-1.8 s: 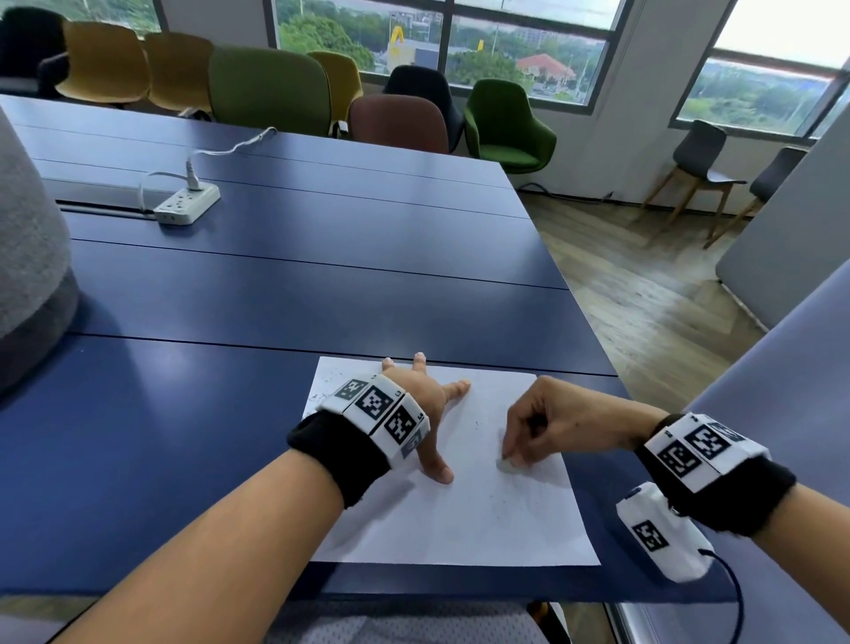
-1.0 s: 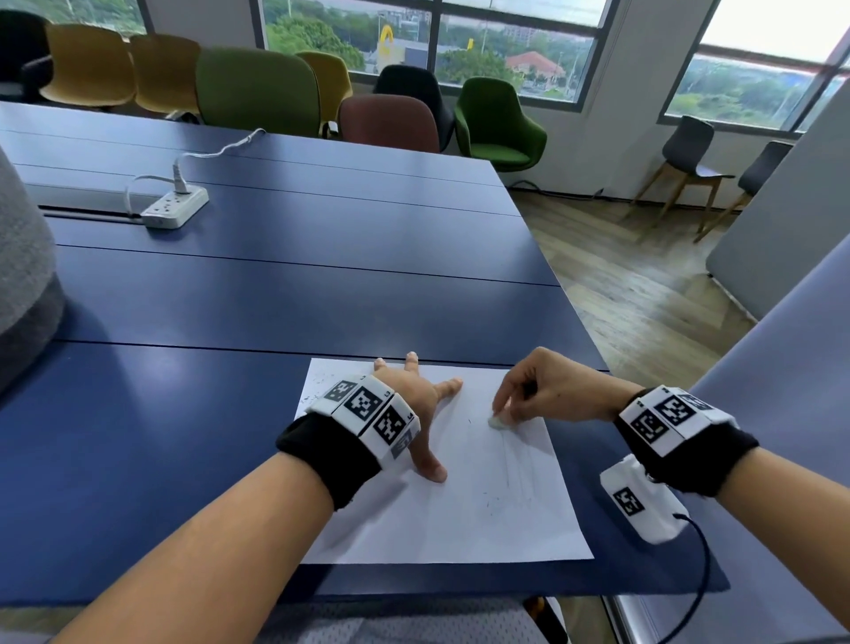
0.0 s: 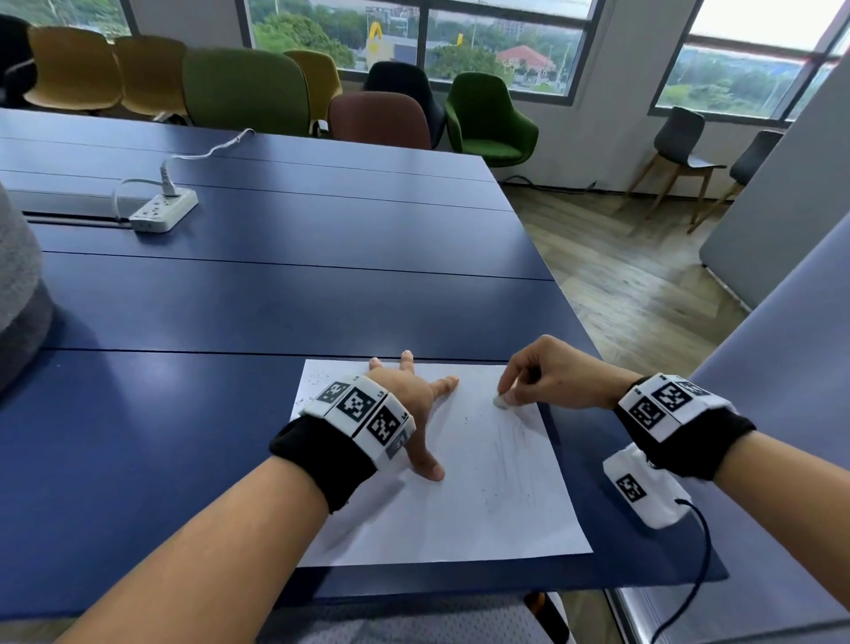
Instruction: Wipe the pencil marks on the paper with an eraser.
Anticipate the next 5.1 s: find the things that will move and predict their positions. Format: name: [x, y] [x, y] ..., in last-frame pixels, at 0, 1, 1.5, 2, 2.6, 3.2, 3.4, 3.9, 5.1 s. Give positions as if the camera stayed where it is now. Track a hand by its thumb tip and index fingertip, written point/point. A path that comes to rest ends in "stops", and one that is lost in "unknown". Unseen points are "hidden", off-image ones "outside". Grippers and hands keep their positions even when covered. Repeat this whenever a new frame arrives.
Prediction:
small grey-white eraser: [502, 402] [506, 424] [492, 480] [483, 456] [490, 480] [505, 410] [489, 392] [477, 393] [485, 408]
left hand: [439, 483]/[453, 373] [441, 481]/[453, 371] [423, 489]/[446, 375] [426, 490]/[443, 375] [424, 490]/[442, 375] [409, 493]/[428, 378] [409, 493]/[445, 380] [413, 491]/[458, 378] [410, 491]/[456, 378]
right hand: [501, 404]/[505, 400] [503, 425]/[510, 424] [494, 479]/[493, 478] [485, 455]/[486, 457] [493, 480]/[491, 479] [502, 410]/[510, 410] [484, 391]/[494, 389] [474, 391]/[481, 390] [486, 404]/[486, 402]

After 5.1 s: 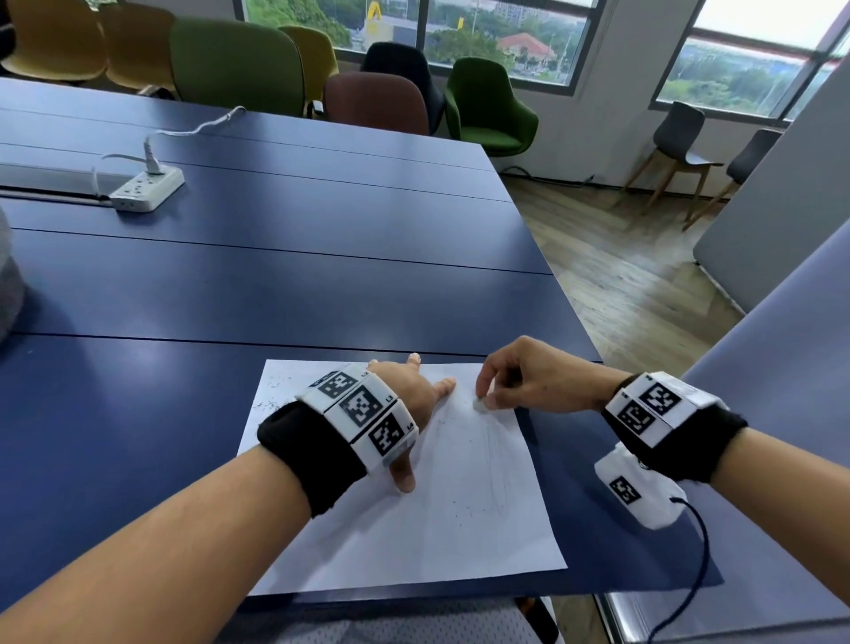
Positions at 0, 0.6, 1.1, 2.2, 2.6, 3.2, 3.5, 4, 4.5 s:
small grey-white eraser: [481, 405] [490, 396] [489, 386] [495, 421] [488, 410] [485, 425] [489, 437] [498, 432] [502, 428]
left hand: [402, 490]/[451, 374] [446, 489]/[443, 390] [451, 487]/[466, 381] [450, 486]/[468, 379] [452, 485]/[471, 380] stops
right hand: [482, 401]/[482, 399] [483, 395]/[491, 391] [484, 385]/[491, 382] [491, 418]/[500, 417] [484, 405]/[491, 402] [483, 417]/[487, 415] [485, 432]/[487, 426] [493, 430]/[499, 429] [498, 424]/[505, 421]

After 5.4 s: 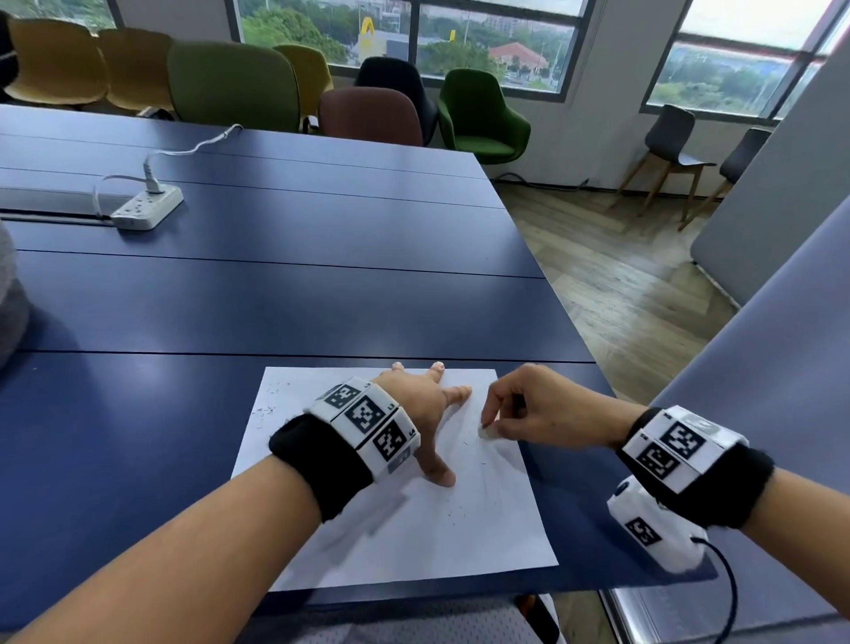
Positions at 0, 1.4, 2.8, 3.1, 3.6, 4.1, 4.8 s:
small grey-white eraser: [487, 433] [485, 489] [497, 460] [500, 490] [499, 486] [498, 456] [505, 360]
left hand: [447, 488]/[468, 384] [450, 487]/[466, 383] [448, 488]/[467, 384] [447, 489]/[467, 384] [449, 490]/[468, 384] [445, 486]/[453, 377] [446, 484]/[445, 371]
right hand: [484, 433]/[488, 432] [492, 482]/[483, 483] [497, 456]/[500, 458] [501, 488]/[501, 487] [508, 475]/[498, 480] [498, 456]/[496, 455] [500, 358]/[511, 363]

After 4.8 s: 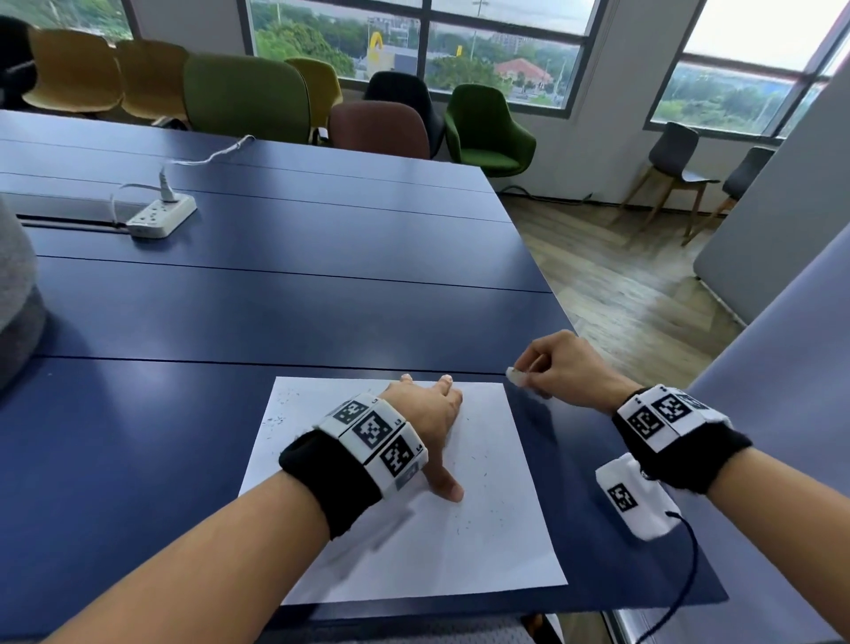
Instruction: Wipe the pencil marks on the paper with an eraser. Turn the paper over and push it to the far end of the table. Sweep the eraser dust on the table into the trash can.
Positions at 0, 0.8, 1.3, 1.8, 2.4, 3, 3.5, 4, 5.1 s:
white sheet of paper: [393, 482] [397, 487] [384, 411] [392, 355] [380, 304] [410, 253] [425, 301] [440, 311] [440, 311]
small grey-white eraser: [515, 376] [523, 380] [528, 382] [528, 382] [528, 382] [513, 379] hidden hidden [505, 331]
left hand: [455, 499]/[454, 384] [440, 462]/[435, 375] [275, 315]/[280, 319] [256, 264]/[264, 272] [238, 251]/[242, 260] [305, 170]/[301, 169] [352, 244]/[354, 243] [351, 264]/[343, 264] [441, 467]/[420, 404]
right hand: [509, 372]/[520, 378] [486, 396]/[489, 386] [497, 353]/[506, 351] [527, 295]/[525, 271] [518, 290]/[521, 265] [513, 386]/[519, 384] [501, 316]/[500, 319] [498, 331]/[501, 330] [531, 506]/[524, 475]

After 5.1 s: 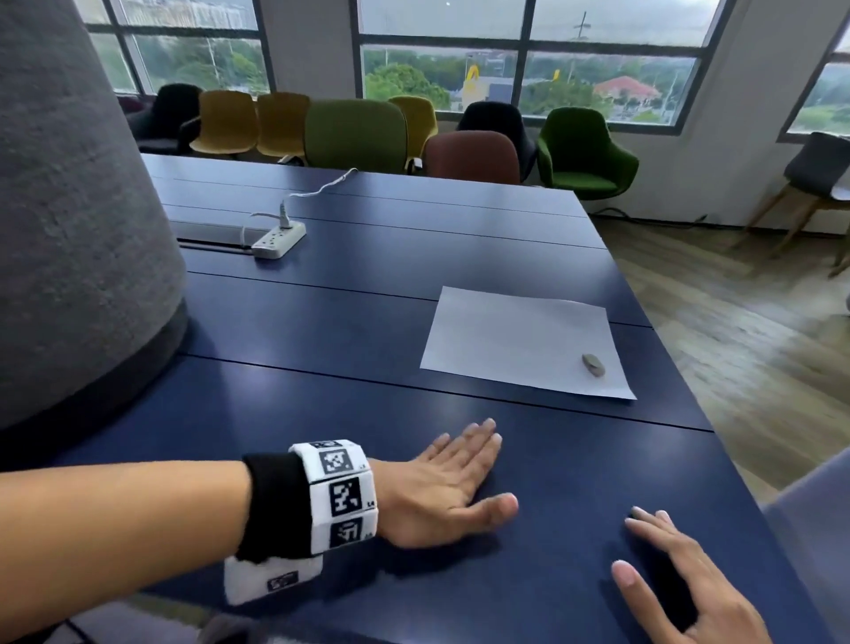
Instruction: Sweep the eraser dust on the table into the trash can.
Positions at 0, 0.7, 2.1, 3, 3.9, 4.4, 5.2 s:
left hand: [514, 508]/[495, 435] [559, 580]/[555, 494] [445, 472]/[393, 407] [394, 383]/[371, 367] [388, 439]/[383, 405] [422, 445]/[387, 387] [526, 360]/[489, 358]
right hand: [617, 572]/[610, 534] [624, 566]/[605, 550] [607, 591]/[593, 558] [364, 612]/[418, 550] [455, 573]/[492, 504] [483, 560]/[525, 489] [487, 571]/[520, 518]

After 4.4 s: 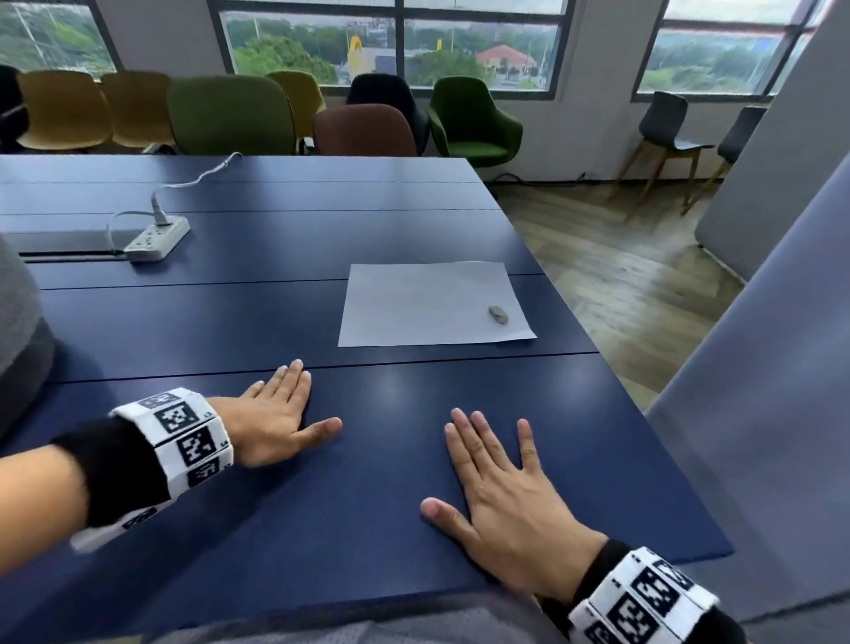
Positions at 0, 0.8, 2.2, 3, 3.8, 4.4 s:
left hand: [346, 411]/[307, 370] [430, 314]/[401, 321] [458, 427]/[428, 382] [473, 422]/[441, 372] [497, 453]/[455, 388] [716, 455]/[599, 410]
right hand: [421, 502]/[453, 434] [426, 509]/[452, 459] [532, 509]/[529, 422] [501, 479]/[508, 408] [644, 442]/[643, 470] [655, 472]/[653, 484]

